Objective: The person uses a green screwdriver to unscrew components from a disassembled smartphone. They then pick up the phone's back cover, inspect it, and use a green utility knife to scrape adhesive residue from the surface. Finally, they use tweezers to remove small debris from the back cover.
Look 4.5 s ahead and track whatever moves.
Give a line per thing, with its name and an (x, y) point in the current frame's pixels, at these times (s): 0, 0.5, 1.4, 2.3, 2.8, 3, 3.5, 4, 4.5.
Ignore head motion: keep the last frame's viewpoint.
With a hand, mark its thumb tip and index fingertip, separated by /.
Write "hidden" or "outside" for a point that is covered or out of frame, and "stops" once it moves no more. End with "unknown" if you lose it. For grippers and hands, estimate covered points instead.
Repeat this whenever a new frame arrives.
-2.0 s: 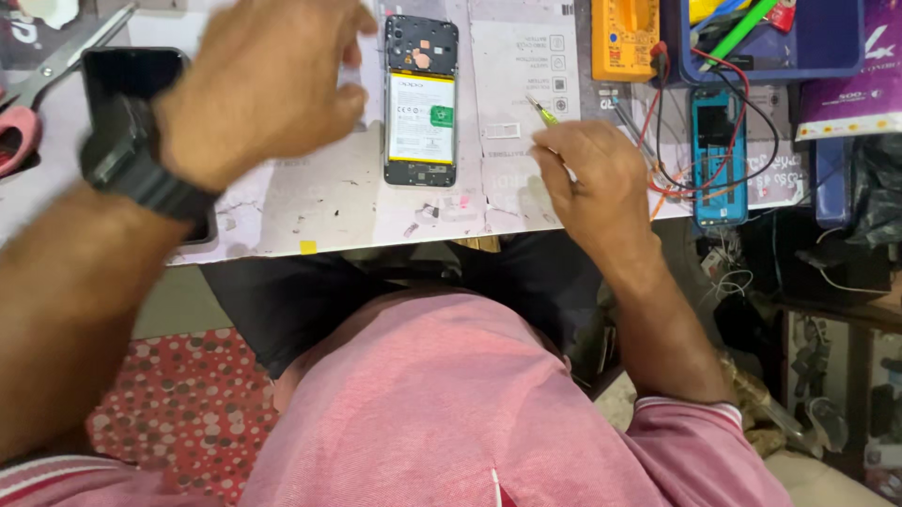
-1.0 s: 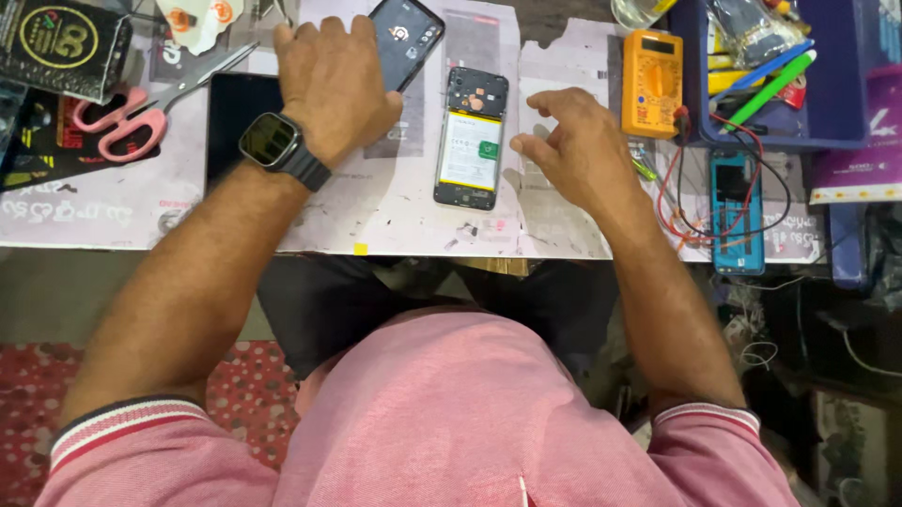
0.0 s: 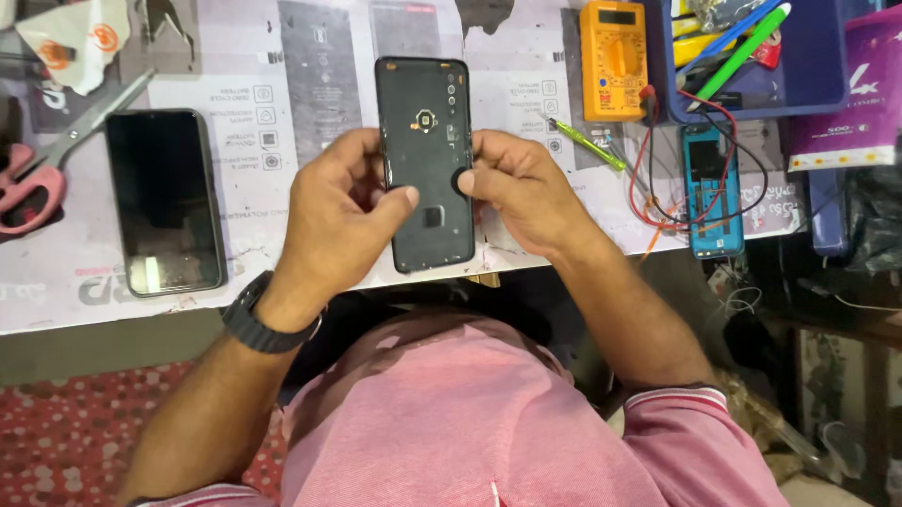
black phone back cover: (427, 165) (412, 141) (408, 142) (416, 137) (403, 183) (401, 187) (408, 201) (411, 204) (406, 191)
left hand: (414, 191)/(403, 145) (408, 180)/(399, 142) (411, 168)/(409, 144) (407, 178)/(400, 161) (405, 226)/(398, 168) (401, 217)/(394, 162) (416, 243)/(403, 179) (417, 241)/(404, 177) (402, 204)/(399, 170)
right hand: (450, 167)/(430, 153) (469, 202)/(430, 160) (466, 233)/(430, 167) (472, 221)/(434, 185) (477, 237)/(443, 235) (477, 242)/(442, 238) (485, 250)/(440, 243) (484, 251)/(442, 246) (471, 259)/(444, 253)

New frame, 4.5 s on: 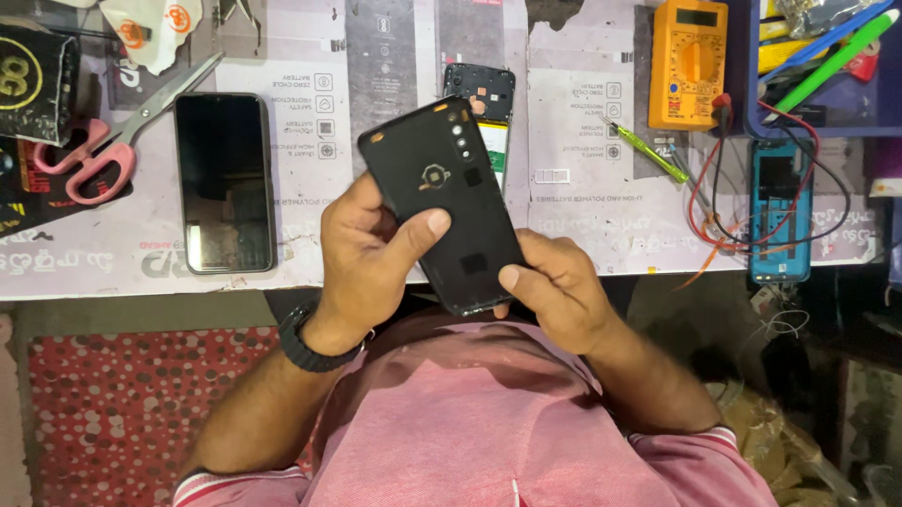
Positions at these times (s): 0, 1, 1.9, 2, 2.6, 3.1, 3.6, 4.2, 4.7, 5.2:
black phone back cover: (444, 206) (414, 191) (398, 192) (398, 192) (438, 163) (446, 173) (447, 185) (459, 183) (455, 206) (456, 205)
left hand: (439, 217)/(438, 181) (400, 178)/(421, 133) (388, 185)/(417, 132) (391, 184)/(417, 133) (413, 225)/(339, 90) (374, 183)/(347, 106) (367, 183)/(338, 110) (412, 199)/(358, 117) (403, 175)/(354, 119) (394, 166)/(358, 113)
right hand: (506, 274)/(478, 264) (429, 324)/(449, 199) (413, 322)/(430, 203) (414, 321)/(431, 203) (516, 210)/(505, 179) (525, 225)/(523, 199) (531, 238)/(534, 202) (523, 188)/(498, 178) (497, 212)/(455, 225) (497, 212)/(456, 226)

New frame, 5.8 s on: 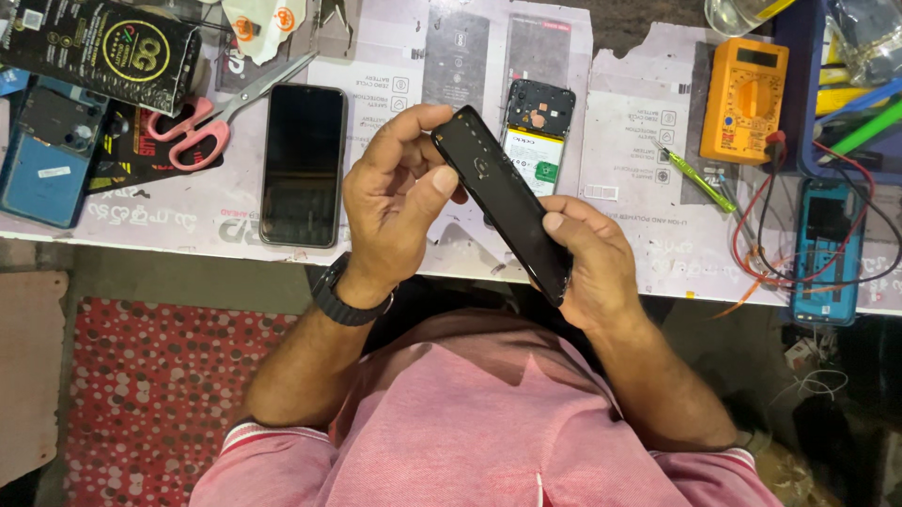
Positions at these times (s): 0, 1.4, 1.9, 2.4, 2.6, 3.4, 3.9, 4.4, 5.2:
black phone back cover: (503, 203) (504, 207) (506, 209) (505, 201) (505, 201) (520, 198) (527, 216) stops
left hand: (456, 173)/(443, 115) (464, 181)/(444, 123) (462, 179)/(445, 126) (445, 168)/(446, 118) (446, 167)/(446, 122) (457, 176)/(454, 129) (471, 178)/(471, 151) (479, 184)/(477, 153) (473, 184)/(467, 151)
right hand: (552, 219)/(530, 211) (552, 219)/(527, 216) (547, 222)/(528, 220) (563, 219)/(543, 204) (566, 219)/(546, 204) (597, 220)/(587, 200) (574, 246)/(588, 226) (573, 251)/(582, 233) (569, 245)/(583, 230)

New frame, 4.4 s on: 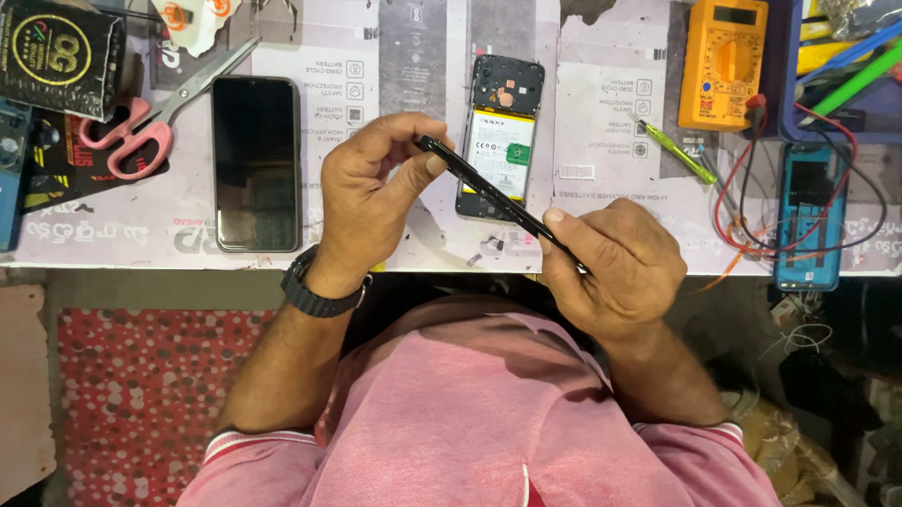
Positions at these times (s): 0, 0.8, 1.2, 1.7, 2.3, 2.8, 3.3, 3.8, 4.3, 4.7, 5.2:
black phone back cover: (500, 201) (497, 195) (467, 198) (470, 192) (471, 199) (470, 205) (472, 208) (474, 208) (479, 215) (487, 214) (495, 203)
left hand: (444, 163)/(439, 129) (438, 163)/(427, 127) (433, 171)/(418, 115) (451, 179)/(422, 112) (491, 199)/(431, 116) (491, 206)/(436, 131) (499, 207)/(454, 126) (491, 201)/(458, 135) (496, 205)/(466, 145) (499, 195)/(460, 139) (504, 182)/(470, 129)
right hand: (549, 229)/(556, 211) (545, 222)/(558, 206) (531, 224)/(525, 214) (526, 223)/(526, 214) (513, 227)/(524, 218) (509, 230)/(522, 218) (506, 223)/(516, 208) (509, 225)/(518, 210) (514, 228)/(514, 210) (549, 247)/(496, 219) (557, 252)/(498, 206)

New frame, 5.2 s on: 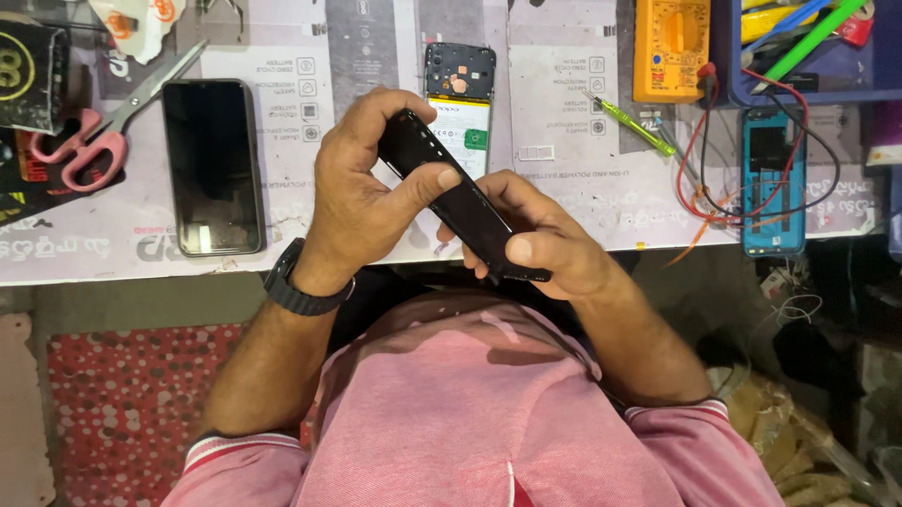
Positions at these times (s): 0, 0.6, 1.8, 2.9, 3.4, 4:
black phone back cover: (458, 199) (460, 207) (455, 200) (421, 169) (426, 177) (456, 164)
left hand: (463, 178)/(426, 126) (463, 196)/(428, 136) (461, 177)/(428, 130) (429, 148)/(411, 101) (434, 149)/(425, 101) (472, 140)/(469, 76)
right hand: (520, 243)/(465, 201) (514, 258)/(467, 199) (520, 237)/(462, 206) (897, 245)/outside (828, 69)/(814, 45) (828, 53)/(814, 17)

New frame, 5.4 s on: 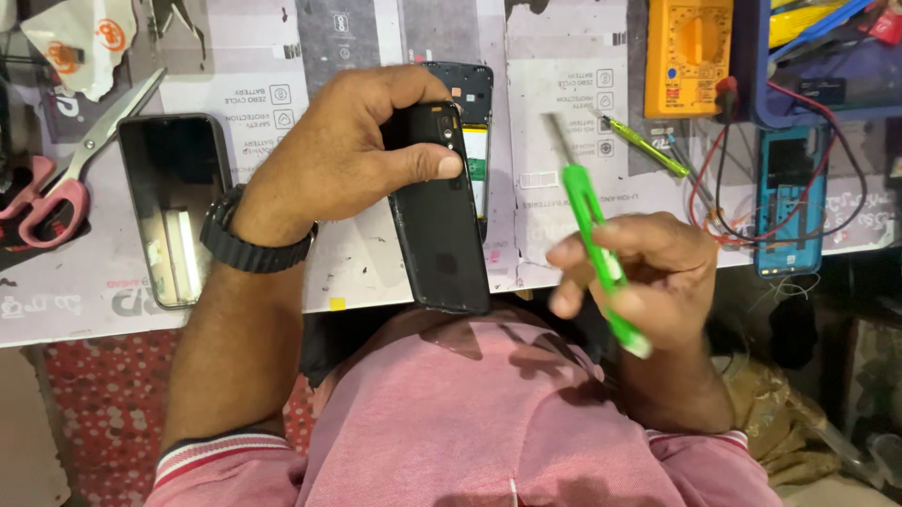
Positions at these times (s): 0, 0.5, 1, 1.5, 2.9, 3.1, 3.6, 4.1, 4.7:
black phone back cover: (437, 208) (424, 232) (418, 240) (409, 243) stops
green utility knife: (602, 251) (609, 241) (588, 222) (562, 295) (554, 277) stops
left hand: (462, 171)/(451, 136) (461, 177)/(449, 158) (463, 175)/(449, 164) (454, 178)/(442, 165) (457, 178)/(443, 156) stops
right hand: (616, 285)/(595, 228) (596, 257)/(590, 219) (573, 231)/(568, 201) (557, 326)/(542, 296) (538, 294)/(528, 278) stops

